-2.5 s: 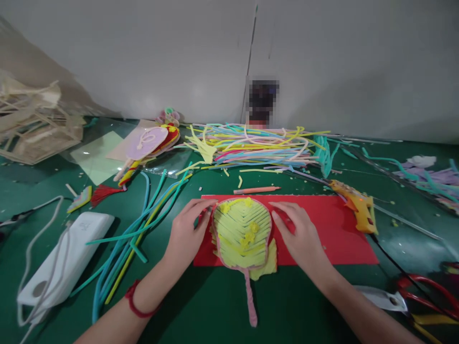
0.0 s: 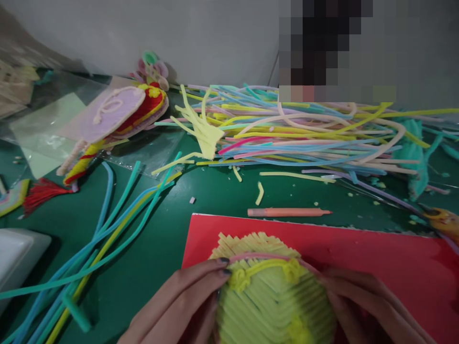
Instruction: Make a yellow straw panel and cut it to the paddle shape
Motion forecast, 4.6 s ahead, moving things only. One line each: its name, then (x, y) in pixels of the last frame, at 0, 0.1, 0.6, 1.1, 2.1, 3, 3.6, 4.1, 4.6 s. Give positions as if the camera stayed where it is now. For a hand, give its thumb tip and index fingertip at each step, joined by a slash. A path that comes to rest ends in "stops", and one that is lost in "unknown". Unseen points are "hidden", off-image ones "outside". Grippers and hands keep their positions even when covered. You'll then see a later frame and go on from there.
yellow pipe-cleaner paddle fan with pink rim and handle: hidden hidden (269, 304) (272, 302) (279, 325) (273, 324) (268, 319) (274, 317) (268, 304)

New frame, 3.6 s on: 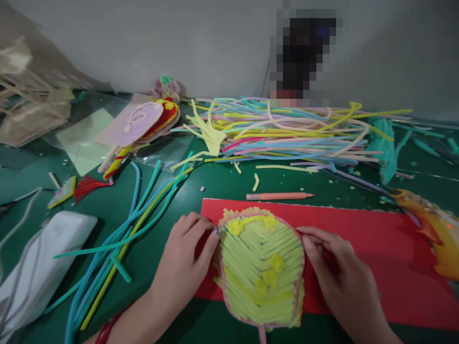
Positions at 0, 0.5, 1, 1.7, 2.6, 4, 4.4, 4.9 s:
yellow pipe-cleaner paddle fan with pink rim and handle: (261, 269) (264, 262) (261, 258) (260, 255) (261, 255) hidden hidden (256, 254)
left hand: (215, 230)/(217, 234) (217, 244)/(218, 249) (217, 237)/(217, 241) (218, 236)/(215, 230) (237, 267)/(245, 225) unknown

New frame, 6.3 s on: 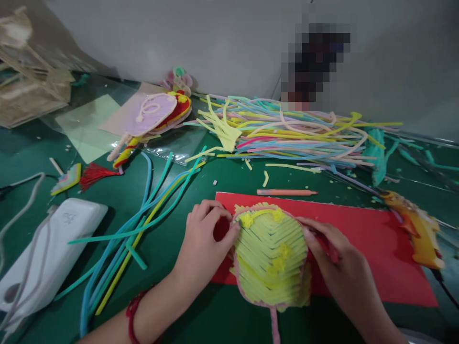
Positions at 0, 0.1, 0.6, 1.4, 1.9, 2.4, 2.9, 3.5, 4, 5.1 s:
left hand: (234, 222)/(231, 223) (234, 223)/(232, 225) (235, 228)/(233, 231) (233, 229)/(232, 230) (234, 229)/(232, 229) (227, 243)/(242, 222) (229, 247)/(244, 222) (231, 234)/(237, 216) (226, 233)/(239, 218) (257, 264)/(275, 236)
right hand: (304, 233)/(298, 224) (304, 232)/(300, 227) (308, 238)/(305, 229) (305, 235)/(303, 228) (304, 234)/(301, 227) (304, 235)/(302, 226) (306, 235)/(304, 226) (305, 234)/(303, 226) (306, 231)/(302, 223) (343, 225)/(328, 212)

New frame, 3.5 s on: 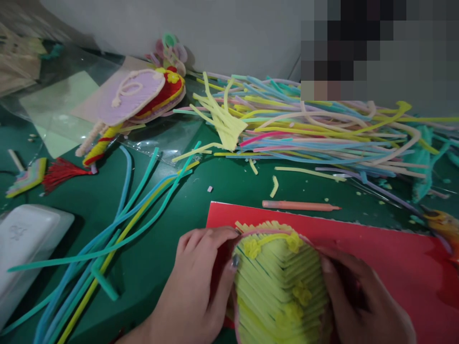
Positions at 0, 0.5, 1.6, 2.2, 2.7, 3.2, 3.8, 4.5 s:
yellow pipe-cleaner paddle fan with pink rim and handle: (280, 290) (280, 288) (278, 283) (292, 286) (291, 282) (307, 287) (312, 290) (306, 298)
left hand: (227, 262)/(237, 239) (221, 258)/(239, 241) (259, 299)/(284, 265) (289, 323)/(331, 288) (274, 299)/(301, 266) (271, 289)/(318, 267) (273, 290)/(321, 269) (274, 284)/(307, 261)
right hand: (324, 266)/(321, 253) (326, 262)/(320, 250) (382, 263)/(361, 243) (374, 306)/(335, 268) (359, 302)/(328, 264) (377, 320)/(333, 291) (383, 320)/(344, 294) (367, 314)/(327, 291)

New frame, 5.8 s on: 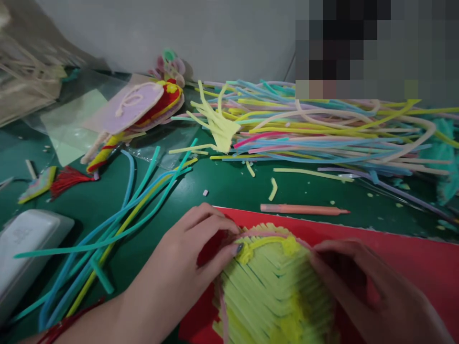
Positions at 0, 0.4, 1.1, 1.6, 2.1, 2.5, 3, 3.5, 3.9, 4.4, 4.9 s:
yellow pipe-cleaner paddle fan with pink rim and handle: (275, 294) (277, 292) (275, 297) (277, 299) (280, 296) (280, 294) (278, 293) (277, 292) (275, 292) (274, 291) (283, 309)
left hand: (235, 242)/(239, 237) (241, 250)/(242, 238) (236, 254)/(238, 241) (234, 253)/(243, 243) (240, 253)/(244, 239) (239, 254)/(243, 240) (234, 250)/(240, 237) (238, 248)/(233, 228) (261, 328)/(292, 278) (265, 343)/(291, 282) (269, 328)/(316, 299)
right hand: (315, 264)/(316, 254) (316, 263)/(316, 253) (317, 265)/(314, 253) (322, 263)/(315, 253) (324, 264)/(319, 256) (321, 268)/(311, 253) (319, 260)/(315, 255) (319, 264)/(315, 255) (321, 264)/(315, 255) (326, 261)/(317, 252) (350, 245)/(322, 240)

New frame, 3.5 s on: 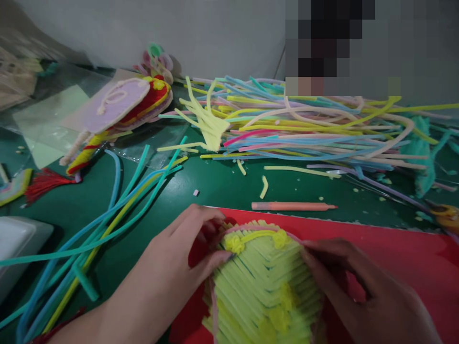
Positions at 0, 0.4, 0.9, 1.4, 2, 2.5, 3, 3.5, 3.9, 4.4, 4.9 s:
yellow pipe-cleaner paddle fan with pink rim and handle: (268, 290) (266, 290) (264, 289) (272, 306) (280, 300) (280, 314) (267, 303) (271, 312) (270, 307) (272, 300) (270, 300)
left hand: (228, 248)/(224, 229) (252, 327)/(281, 275) (256, 342)/(281, 279) (259, 327)/(304, 295) (292, 298)/(289, 243) (246, 276)/(237, 235) (215, 230)/(221, 220) (209, 238)/(223, 230) (216, 256)/(221, 244) (219, 256)/(226, 242) (216, 252)/(213, 248)
right hand: (308, 260)/(304, 251) (309, 260)/(304, 251) (314, 256)/(306, 248) (336, 240)/(311, 236) (335, 237)/(316, 243) (342, 244)/(320, 246) (316, 254)/(303, 247) (307, 259)/(301, 247) (309, 260)/(306, 250) (312, 263)/(311, 251) (312, 262)/(307, 258)

